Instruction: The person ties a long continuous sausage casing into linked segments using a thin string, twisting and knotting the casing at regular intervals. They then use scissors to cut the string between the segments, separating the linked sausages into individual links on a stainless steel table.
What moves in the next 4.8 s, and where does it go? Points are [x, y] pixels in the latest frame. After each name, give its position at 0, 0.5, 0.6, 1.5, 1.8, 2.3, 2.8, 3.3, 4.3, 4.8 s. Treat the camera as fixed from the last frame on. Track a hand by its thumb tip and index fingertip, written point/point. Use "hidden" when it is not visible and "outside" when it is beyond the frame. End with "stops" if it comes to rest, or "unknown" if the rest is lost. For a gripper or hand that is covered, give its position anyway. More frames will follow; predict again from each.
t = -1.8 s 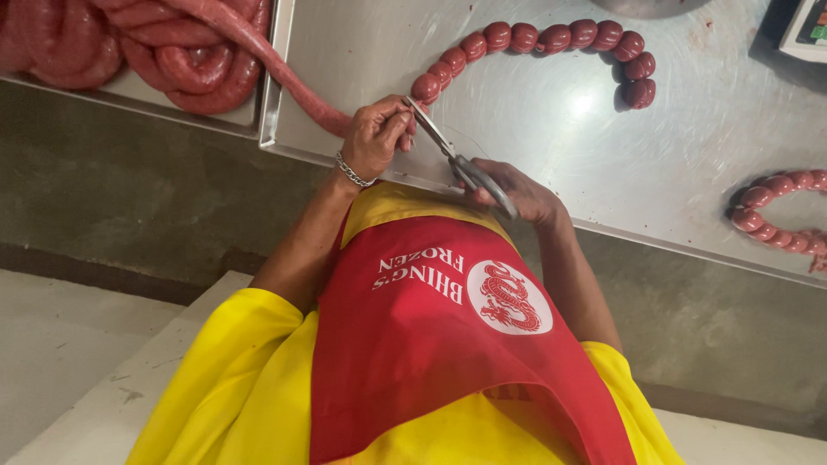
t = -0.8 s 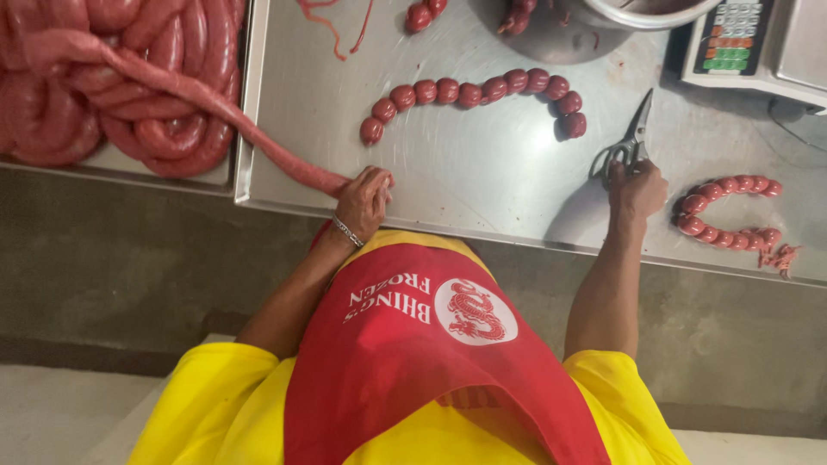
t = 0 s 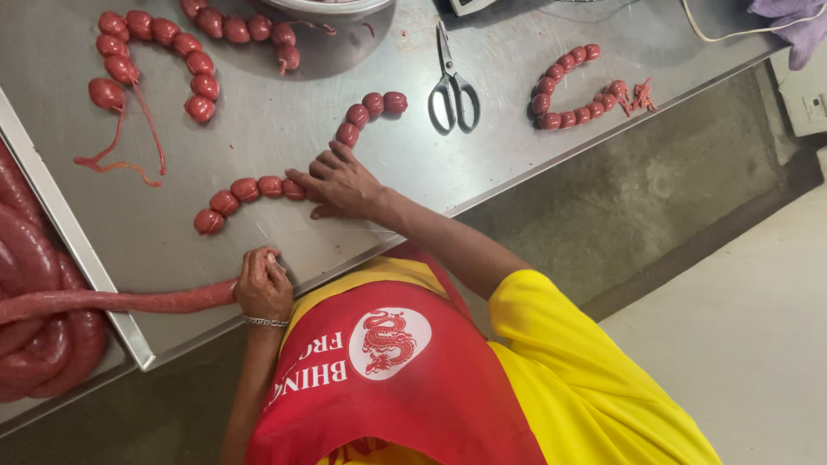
chain of tied sausage links: [304, 185] [368, 148] [407, 143] [566, 81] [365, 298] stops
long stuffed sausage casing: [129, 302] [116, 309] [128, 310] [143, 318] [112, 334] [156, 321] [194, 306] [206, 297] [262, 278] [201, 300]
thin white string: hidden hidden hidden [339, 245] [323, 250] hidden hidden hidden hidden hidden
left hand: [269, 254]/[273, 251] [269, 259]/[275, 256] [269, 261]/[275, 256] [268, 272]/[271, 269] [274, 280]/[272, 273] [315, 289]/[302, 275] [333, 273]/[319, 264] [321, 259]/[314, 252] [354, 258]/[354, 251] [354, 273]/[345, 255]
right hand: [318, 216]/[289, 172] [358, 111]/[350, 137] [397, 118]/[394, 121] [544, 98]/[546, 81] [496, 90]/[499, 72] outside outside [209, 61]/[194, 55] unknown

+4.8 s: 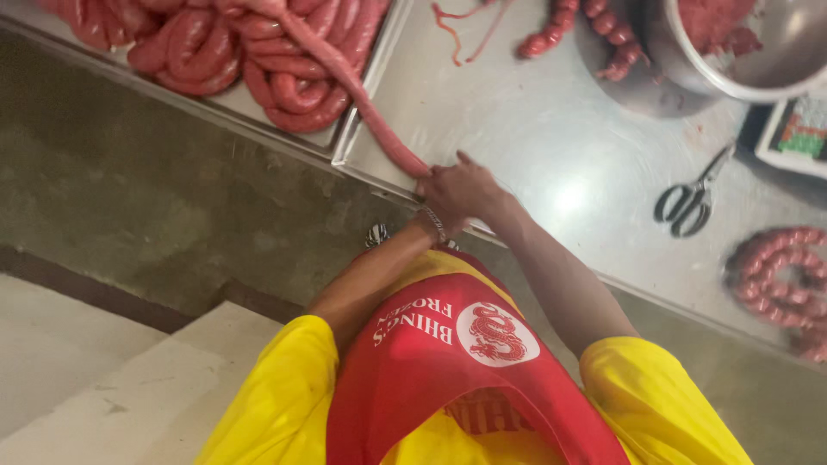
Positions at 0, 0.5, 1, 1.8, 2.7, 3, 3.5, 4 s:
long stuffed sausage casing: [362, 103] [343, 83] [337, 80] [318, 114] [331, 117] [326, 111] [352, 112] [345, 124]
thin white string: hidden hidden [488, 160] [630, 273] [547, 193] [540, 204] [577, 234] [519, 206]
left hand: [472, 201]/[479, 183] [439, 148]/[440, 149] [441, 162]/[440, 155] [538, 187]/[531, 198] [531, 181]/[533, 185] [529, 184]/[538, 167] [528, 163]/[531, 175] [535, 202]/[539, 172]
right hand: [428, 197]/[424, 179] [456, 175]/[453, 185] [572, 120]/[561, 137] [648, 263]/[644, 255] [551, 169]/[545, 176] [546, 195]/[540, 205] [614, 262]/[615, 270] [530, 233]/[519, 212]

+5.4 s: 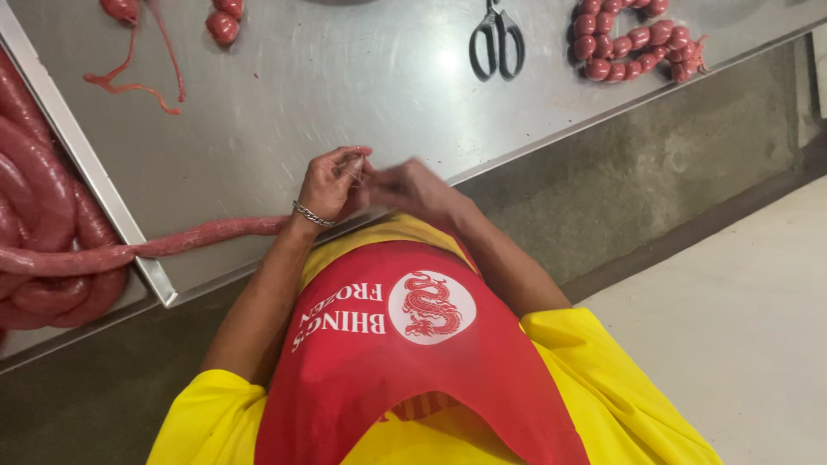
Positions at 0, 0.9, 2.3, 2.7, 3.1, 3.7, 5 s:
long stuffed sausage casing: [149, 249] [86, 269] [223, 199] [251, 216] [247, 230] [268, 224] [245, 220]
thin white string: [358, 174] [469, 145] hidden [540, 119] stops
left hand: [363, 161]/[370, 148] [318, 191]/[299, 141] [141, 242]/[128, 228] [263, 233]/[233, 222] [248, 230]/[232, 235] [235, 255]/[200, 251] [228, 252]/[196, 244]
right hand: [372, 191]/[366, 183] [536, 115]/[546, 121] [439, 130]/[455, 128] [379, 172]/[356, 133] [253, 227]/[262, 212] [318, 177]/[343, 179] [428, 117]/[427, 94]

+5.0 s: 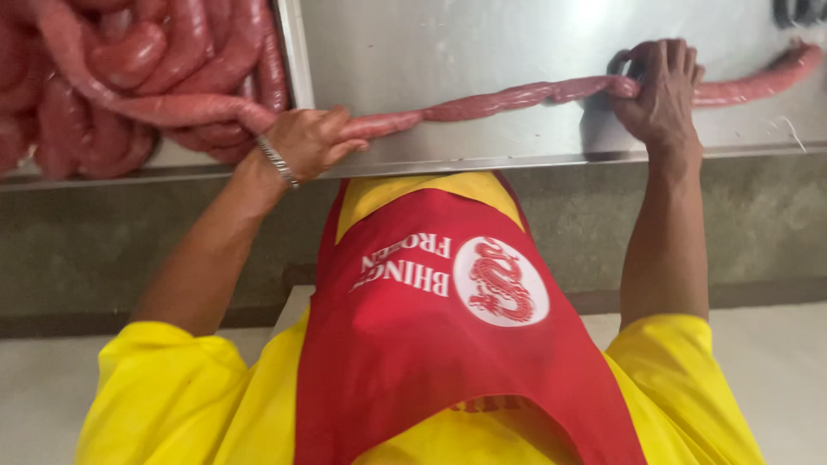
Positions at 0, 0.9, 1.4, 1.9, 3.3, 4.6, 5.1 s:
long stuffed sausage casing: [388, 124] [377, 135] [367, 115] [491, 81] [411, 51] [426, 77] [449, 128]
left hand: [368, 150]/[341, 129] [359, 143]/[346, 134] [267, 124]/[220, 95] [267, 41]/outside [123, 30]/[106, 6] unknown
right hand: [615, 85]/[630, 58] [406, 122]/[412, 88] [514, 130]/[524, 123] [513, 141]/[524, 132] [512, 115]/[527, 109] [472, 144]/[498, 143] [473, 144]/[484, 130]

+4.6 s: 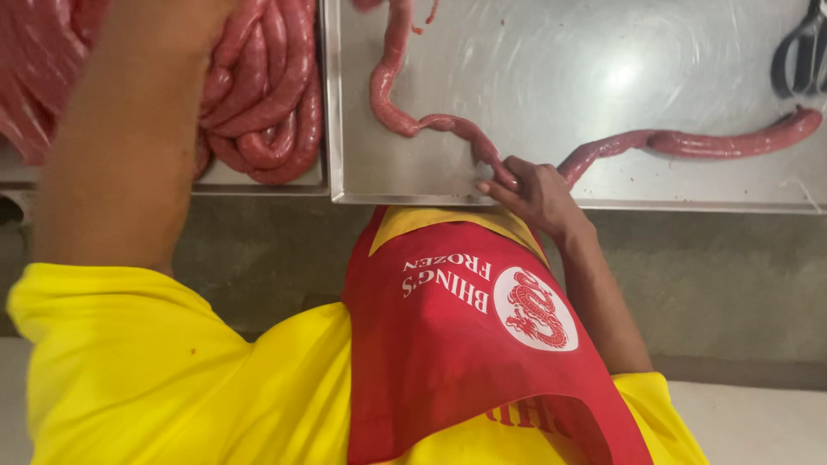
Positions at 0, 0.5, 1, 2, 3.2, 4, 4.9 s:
long stuffed sausage casing: [446, 124] [464, 170] [439, 173] [456, 184] [412, 167] [391, 159] [381, 153]
thin white string: [804, 189] [804, 189] [804, 189] [804, 189] hidden [604, 269] [767, 217]
right hand: [485, 186]/[510, 185] [486, 185]/[497, 173] [491, 176]/[508, 165] [624, 172]/[642, 164] [594, 181]/[597, 136] [622, 292]/[621, 296] [757, 246]/[756, 238]

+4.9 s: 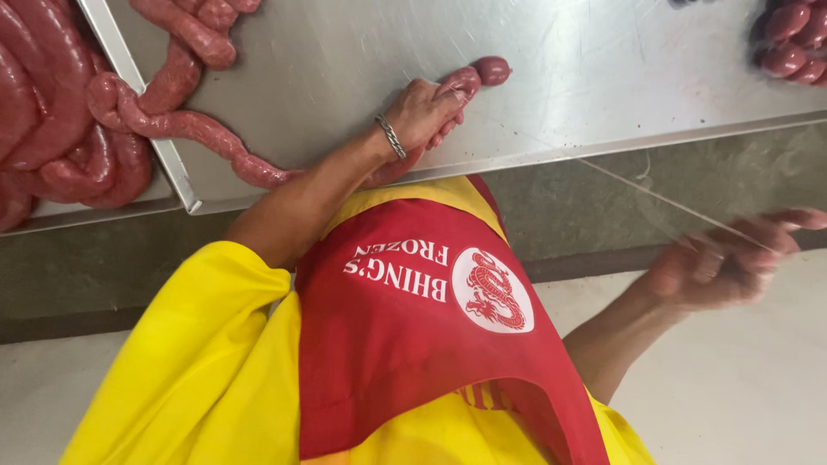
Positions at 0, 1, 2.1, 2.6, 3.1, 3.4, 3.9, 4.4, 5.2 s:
long stuffed sausage casing: [252, 168] [246, 163] [246, 161] [239, 152] [233, 154] [250, 150] [248, 143] [247, 140] [276, 137]
thin white string: [659, 196] hidden hidden [622, 198] [603, 200] [620, 200] [661, 199] [659, 190] [656, 176]
left hand: [464, 98]/[456, 127] [433, 83]/[428, 111] [425, 103]/[430, 107] [426, 93]/[423, 124] [392, 72]/[415, 97] [402, 104]/[408, 102] [396, 93]/[399, 121] [374, 82]/[401, 97] [388, 90]/[383, 124]
right hand: [657, 222]/[655, 215] [455, 164]/[447, 105] [507, 78]/[508, 48] [630, 204]/[624, 192] [608, 208]/[602, 211] [522, 58]/[510, 28] [703, 198]/[697, 196] [605, 204]/[599, 209] [622, 187]/[615, 184]

